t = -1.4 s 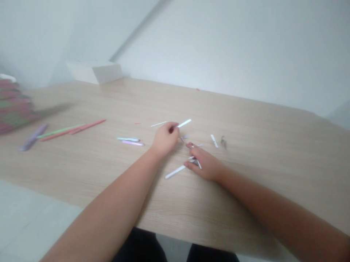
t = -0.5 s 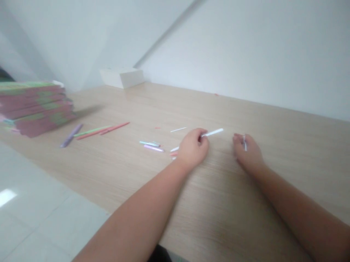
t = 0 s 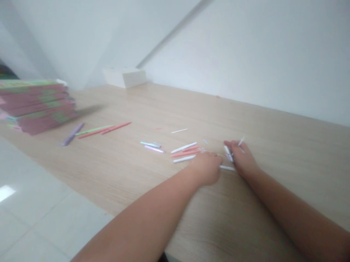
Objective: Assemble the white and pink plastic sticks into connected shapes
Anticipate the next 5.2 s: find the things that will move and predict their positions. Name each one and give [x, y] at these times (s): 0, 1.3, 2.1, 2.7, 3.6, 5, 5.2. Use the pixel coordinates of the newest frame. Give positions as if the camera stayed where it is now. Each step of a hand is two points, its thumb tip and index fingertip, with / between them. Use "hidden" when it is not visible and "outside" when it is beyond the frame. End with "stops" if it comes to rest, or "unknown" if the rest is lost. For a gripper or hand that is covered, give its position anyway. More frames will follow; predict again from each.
thin white stick with dark tip: [241, 142] [212, 133] [217, 140] [221, 139] [219, 139] [212, 137] [211, 137]
short white plastic tube: [229, 154] [200, 147] hidden hidden hidden hidden hidden
white plastic tube: [227, 168] [201, 153] hidden hidden hidden hidden hidden
pink plastic stick: [185, 152] hidden hidden hidden hidden hidden [193, 140]
left hand: [217, 168]/[218, 167] [209, 156]/[198, 136] [204, 151]/[197, 143] [203, 148]/[193, 146] [196, 139]/[192, 141] [192, 140]/[195, 137] [193, 138]/[194, 132]
right hand: [231, 141]/[227, 143] [200, 133]/[205, 137] [213, 131]/[202, 136] [223, 129]/[214, 135] [218, 130]/[211, 136] [204, 134]/[202, 139] [202, 135]/[201, 140]

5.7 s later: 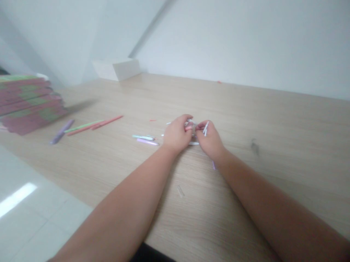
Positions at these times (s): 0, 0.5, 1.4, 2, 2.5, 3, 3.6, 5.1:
thin white stick with dark tip: [206, 127] [203, 134] [228, 150] [228, 157] [227, 159] [226, 159] [226, 156] [215, 152]
pink plastic stick: [189, 128] [189, 128] hidden hidden hidden [174, 138] hidden hidden
left hand: [190, 124]/[192, 118] [190, 125]/[191, 120] [194, 133]/[196, 132] [198, 140]/[203, 140] [205, 144]/[208, 146] [207, 146]/[209, 146] [206, 145]/[207, 146] [203, 144]/[202, 146]
right hand: [197, 130]/[199, 127] [197, 131]/[196, 130] [220, 142]/[215, 145] [219, 147]/[213, 148] [218, 150]/[211, 143] [216, 151]/[210, 146] [219, 150]/[213, 144] [210, 156]/[210, 145]

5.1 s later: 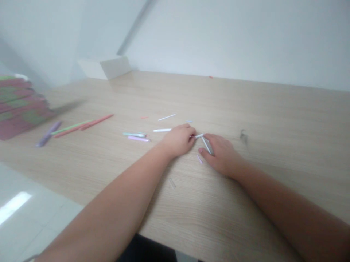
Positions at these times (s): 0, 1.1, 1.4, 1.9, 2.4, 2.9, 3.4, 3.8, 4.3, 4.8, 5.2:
thin white stick with dark tip: [207, 145] [208, 145] [208, 145] [209, 145] [214, 150] [218, 151] [218, 154] [221, 156] [222, 156] [229, 162] [232, 160]
left hand: [194, 137]/[194, 140] [195, 137]/[194, 139] [195, 137]/[194, 139] [196, 137]/[191, 138] [193, 140]/[190, 138] [191, 139]/[190, 136] [189, 137]/[188, 134] [188, 137]/[187, 135] [187, 137]/[187, 135] [188, 137]/[190, 136] [192, 139]/[196, 138]
right hand: [201, 149]/[202, 138] [201, 148]/[201, 139] [202, 148]/[201, 139] [205, 146]/[202, 138] [207, 144]/[205, 143] [208, 142]/[206, 141] [206, 144]/[205, 142] [206, 145]/[204, 142] [205, 145]/[203, 139] [208, 152]/[205, 138] [209, 147]/[204, 144]

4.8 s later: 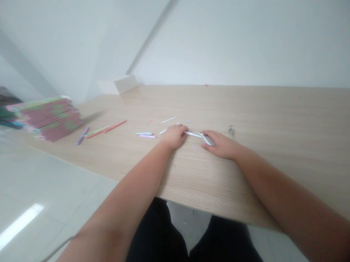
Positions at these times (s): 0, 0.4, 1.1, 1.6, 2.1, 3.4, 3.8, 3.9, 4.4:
short white plastic tube: hidden [196, 135] [198, 134] [205, 126] [205, 128] [203, 133] stops
left hand: [185, 134]/[187, 133] [189, 134]/[192, 134] [195, 134]/[196, 132] [192, 149]/[197, 146] [195, 149]/[197, 151] [196, 145]/[197, 144] [196, 142]/[199, 143] [195, 141]/[198, 143] [192, 135]/[194, 137]
right hand: [202, 145]/[200, 134] [203, 140]/[200, 139] [203, 138]/[201, 138] [207, 132]/[208, 131] [209, 134]/[206, 130] [224, 122]/[228, 131] [209, 136]/[216, 142] [208, 137]/[214, 144] [202, 146]/[211, 149]

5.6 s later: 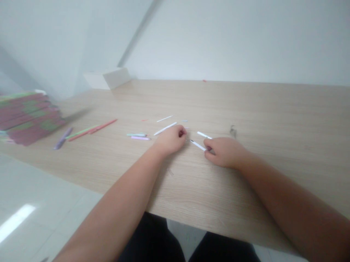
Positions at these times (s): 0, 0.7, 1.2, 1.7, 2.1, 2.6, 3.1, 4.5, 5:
thin white stick: [165, 119] [165, 119] [165, 119] [165, 119] [165, 119] [165, 119] [165, 119] hidden [193, 110]
thin white stick with dark tip: [200, 146] [201, 144] [200, 143] [202, 142] [199, 141] [199, 140] [198, 142] [191, 131] [197, 132]
white plastic tube: [165, 129] [165, 129] [165, 129] [165, 129] [165, 129] [165, 129] [161, 123] stops
left hand: [183, 137]/[186, 136] [183, 138]/[184, 138] [183, 139]/[183, 140] [182, 139]/[184, 141] [183, 139]/[183, 140] [184, 139]/[185, 138] [181, 137]/[177, 131] [161, 114]/[161, 112] [190, 116]/[190, 118]
right hand: [207, 152]/[210, 152] [210, 146]/[210, 148] [211, 145]/[209, 146] [236, 122]/[244, 134] [208, 147]/[209, 148] [207, 146]/[207, 146] [207, 145]/[204, 145] [204, 145]/[204, 147] [206, 140]/[204, 137]

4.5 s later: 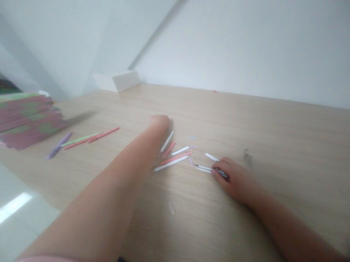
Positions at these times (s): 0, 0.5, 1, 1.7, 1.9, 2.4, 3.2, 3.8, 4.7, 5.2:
thin white stick: hidden [204, 130] [233, 161] [267, 159] [271, 164] [287, 190] [287, 190] [264, 179] [273, 160] [285, 173]
thin white stick with dark tip: [205, 167] [216, 180] stops
left hand: [167, 125]/[167, 122] [199, 133]/[198, 135] [222, 164]/[218, 157] [217, 168]/[216, 161] [217, 167]/[216, 161] [216, 168]/[213, 162] [216, 167]/[213, 162] [216, 168]/[216, 160] [218, 164]/[217, 158] [201, 181]/[188, 154]
right hand: [213, 171]/[212, 171] [216, 166]/[213, 160] [233, 152]/[227, 153] [263, 155]/[268, 157] [263, 155]/[268, 157] [227, 164]/[230, 170] [222, 170]/[221, 168] [260, 184]/[262, 178] [267, 157]/[266, 156] [215, 174]/[210, 158]

